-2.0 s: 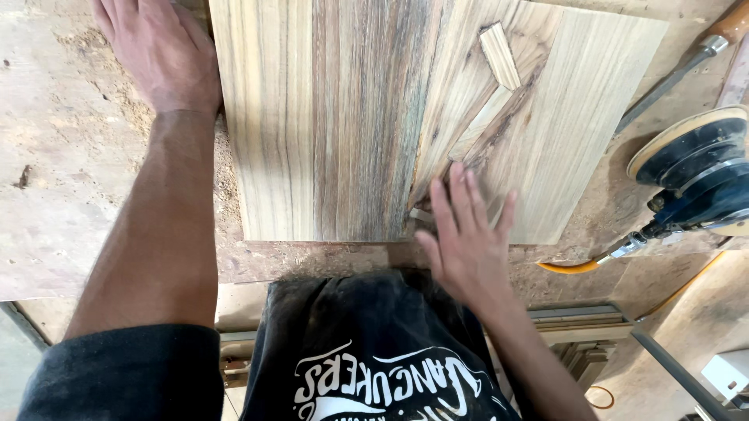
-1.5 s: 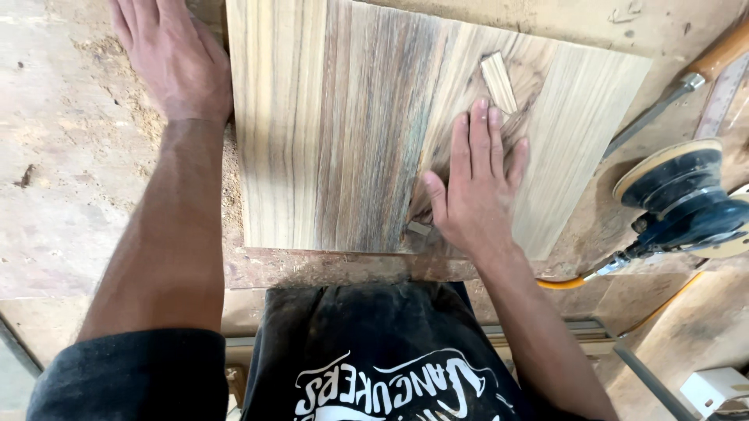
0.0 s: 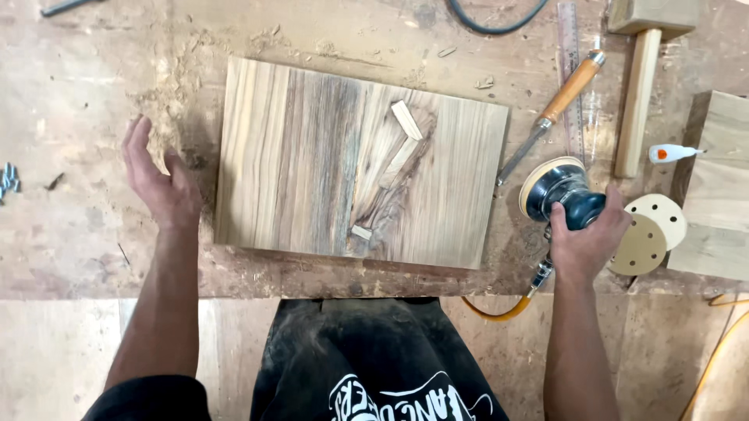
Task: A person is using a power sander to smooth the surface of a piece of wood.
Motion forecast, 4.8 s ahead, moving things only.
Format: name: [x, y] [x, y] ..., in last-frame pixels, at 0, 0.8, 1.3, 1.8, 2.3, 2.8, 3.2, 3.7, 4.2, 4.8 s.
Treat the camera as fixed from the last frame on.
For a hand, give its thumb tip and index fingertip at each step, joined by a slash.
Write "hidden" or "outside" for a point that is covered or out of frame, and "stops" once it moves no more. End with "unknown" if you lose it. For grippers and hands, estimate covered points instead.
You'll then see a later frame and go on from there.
blue and black pneumatic orbital sander: [563, 198] [394, 235] [377, 196] [381, 199] [371, 195] [370, 185] [373, 178] [357, 146] [352, 154] [389, 195]
right hand: [558, 205]/[615, 185] [388, 259]/[406, 220] [364, 209]/[385, 176] [380, 214]/[397, 195] [371, 205]/[380, 186] [364, 194]/[375, 178] [360, 178]/[380, 162] [341, 146]/[361, 128] [339, 147]/[354, 131] [371, 201]/[392, 181]

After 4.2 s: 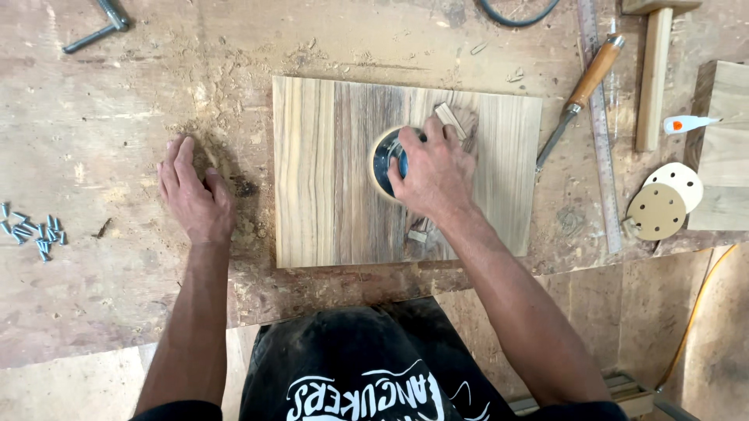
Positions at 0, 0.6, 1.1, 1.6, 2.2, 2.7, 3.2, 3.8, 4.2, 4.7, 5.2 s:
blue and black pneumatic orbital sander: [401, 163] [441, 199] [439, 207] [442, 197] [442, 222] [438, 164] [444, 184] [433, 215] [440, 167] [436, 196] [424, 221]
left hand: [211, 173]/[190, 141] [212, 171]/[190, 138] [214, 167]/[193, 138] [217, 171]/[194, 139] [218, 171]/[195, 140] [319, 107]/[314, 74] [339, 111]/[322, 72] [339, 112]/[322, 70] stops
right hand: [394, 159]/[406, 141] [429, 207]/[446, 185] [429, 215]/[443, 193] [427, 211]/[441, 182] [427, 237]/[439, 210] [422, 175]/[437, 150] [426, 193]/[443, 167] [417, 230]/[435, 213] [425, 178]/[443, 151] [417, 208]/[438, 181] [408, 238]/[424, 210]

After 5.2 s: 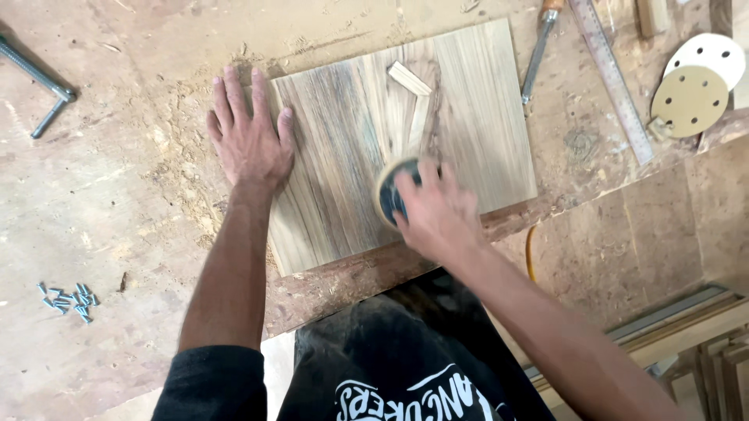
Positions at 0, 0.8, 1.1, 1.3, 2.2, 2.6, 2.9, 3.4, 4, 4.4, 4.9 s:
blue and black pneumatic orbital sander: [406, 193] [405, 191] [398, 179] [383, 134] [361, 120] [379, 192] [361, 110] [384, 179] [415, 211] [413, 161] [414, 173]
left hand: [287, 105]/[255, 69] [289, 104]/[256, 69] [288, 105]/[257, 69] [291, 104]/[256, 69] [285, 105]/[256, 70] [284, 106]/[254, 71] [284, 105]/[256, 69] [283, 110]/[255, 76] [280, 116]/[252, 82] [284, 115]/[253, 83] [286, 116]/[258, 90]
right hand: [394, 215]/[403, 182] [390, 213]/[399, 180] [381, 198]/[392, 164] [364, 140]/[377, 107] [348, 128]/[353, 93] [369, 204]/[376, 179] [347, 114]/[355, 78] [373, 192]/[380, 167] [402, 229]/[418, 201] [403, 181]/[418, 144] [405, 191]/[418, 153]

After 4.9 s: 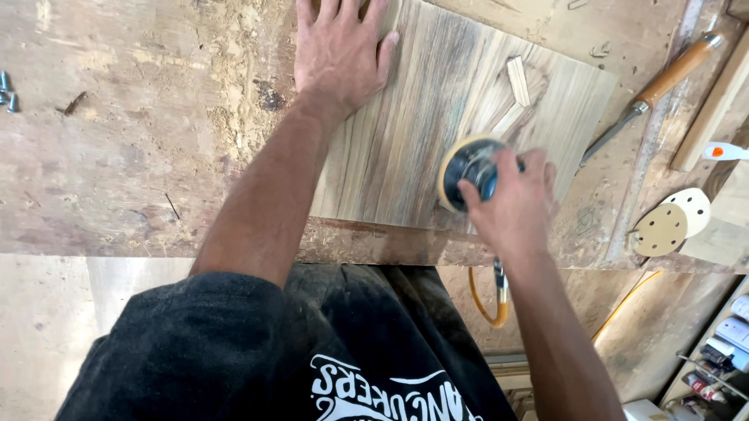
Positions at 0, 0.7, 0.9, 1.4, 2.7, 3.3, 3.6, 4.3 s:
blue and black pneumatic orbital sander: [477, 174] [479, 158] [474, 160] [489, 136] [472, 110] [454, 123] [464, 116] [453, 158]
left hand: [398, 36]/outside [397, 34]/outside [395, 35]/outside [398, 34]/outside [401, 29]/outside [359, 25]/outside [354, 18]/outside [359, 19]/outside
right hand: [459, 186]/[491, 158] [465, 167]/[498, 143] [458, 175]/[489, 150] [470, 157]/[509, 124] [477, 102]/[500, 88] [446, 122]/[469, 109] [454, 114]/[479, 95] [442, 158]/[460, 141]

